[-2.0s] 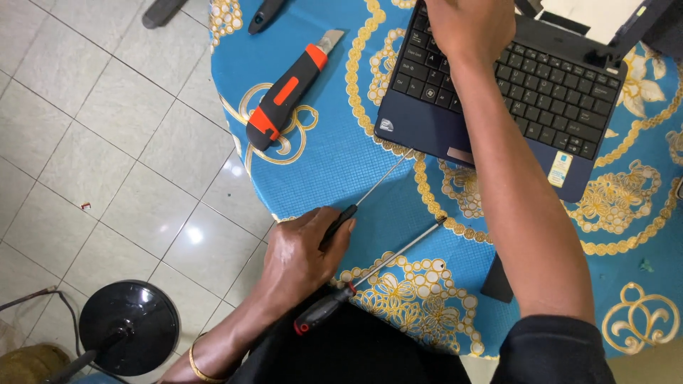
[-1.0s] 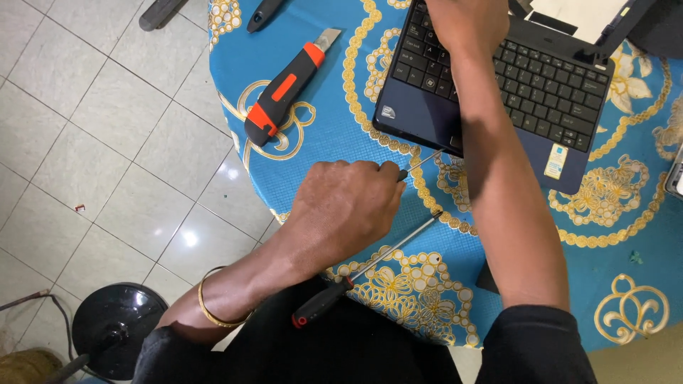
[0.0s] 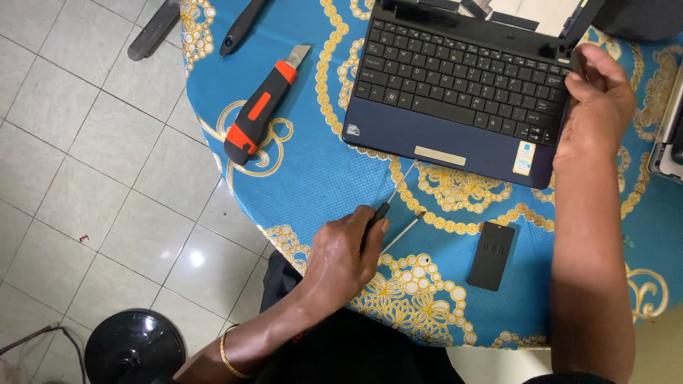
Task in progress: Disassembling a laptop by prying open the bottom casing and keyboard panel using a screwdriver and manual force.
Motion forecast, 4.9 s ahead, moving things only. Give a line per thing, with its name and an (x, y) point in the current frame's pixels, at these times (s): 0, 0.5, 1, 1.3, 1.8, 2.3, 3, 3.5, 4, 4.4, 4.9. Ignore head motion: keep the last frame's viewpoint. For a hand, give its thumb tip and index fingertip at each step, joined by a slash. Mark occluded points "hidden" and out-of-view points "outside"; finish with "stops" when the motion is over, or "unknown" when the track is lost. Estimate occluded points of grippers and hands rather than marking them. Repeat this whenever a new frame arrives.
thin black-handled screwdriver: (386, 205) (369, 219) (337, 219) (331, 205) (338, 215) (338, 214) (338, 210) (349, 198) (359, 178) (354, 177) (327, 213)
navy laptop keyboard panel with screen frame: (461, 91) (447, 94) (445, 98) (448, 91) (446, 95) (445, 87) (443, 81) (439, 91) (437, 91) (433, 87) (436, 93)
left hand: (384, 226)/(370, 234) (362, 249)/(352, 259) (327, 243)/(322, 254) (315, 232)/(311, 243) (325, 240)/(315, 261) (323, 244)/(311, 267) (330, 224)/(328, 246) (342, 216)/(336, 224) (363, 185)/(341, 201) (357, 187)/(336, 200) (307, 248)/(318, 215)
right hand: (567, 80)/(586, 50) (560, 82)/(586, 55) (525, 105)/(543, 66) (400, 166)/(418, 88) (399, 161)/(417, 117) (399, 156)/(418, 115) (431, 141)/(446, 104) outside (576, 1)/outside (580, 9)/outside (578, 14)/outside

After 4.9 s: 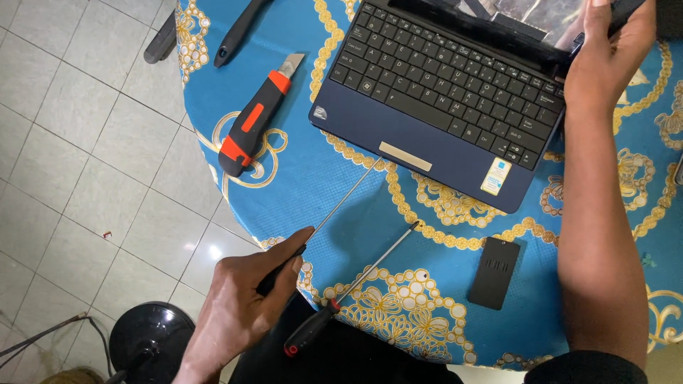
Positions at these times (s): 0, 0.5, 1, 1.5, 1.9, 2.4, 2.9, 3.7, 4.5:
thin black-handled screwdriver: (318, 228) (308, 226) (314, 224) (307, 214) (310, 220) (301, 215) (300, 210) (297, 236) (306, 216)
navy laptop keyboard panel with screen frame: (440, 96) (437, 98) (442, 97) (439, 94) (440, 93) (442, 93) (442, 85) (440, 85) (446, 74)
left hand: (297, 265)/(310, 230) (282, 260)/(297, 232) (287, 255)/(303, 233) (284, 247)/(293, 222) (283, 244)/(303, 230) (277, 241)/(283, 218) (269, 242)/(279, 216) (260, 269)/(271, 242) (269, 247)/(283, 224)
right hand: (598, 8)/outside (588, 29)/(618, 26) (421, 61)/(432, 30) (401, 98)/(430, 28) (390, 152)/(414, 35) (381, 185)/(405, 42) (395, 162)/(406, 39) (396, 147)/(408, 35) (397, 143)/(410, 32)

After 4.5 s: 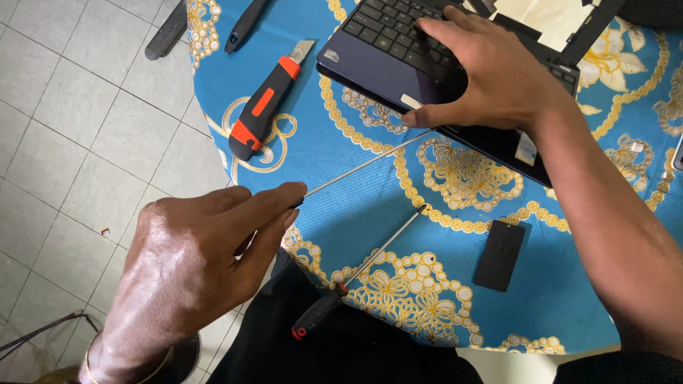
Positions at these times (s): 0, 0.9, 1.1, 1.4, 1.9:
thin black-handled screwdriver: (323, 187) (370, 209) (389, 221) (339, 192) (321, 163)
navy laptop keyboard panel with screen frame: (454, 59) (455, 61) (460, 67) (445, 82) hidden
black laptop bottom casing with motherboard: (438, 101) (442, 110) (434, 123) stops
left hand: (287, 216)/(301, 195) (332, 230)/(352, 203) (355, 244)/(369, 226) (309, 217)/(316, 194) (294, 192)/(303, 178)
right hand: (406, 124)/(420, 18) (415, 109)/(418, 33) (412, 122)/(414, 30) (396, 141)/(414, 33) unknown

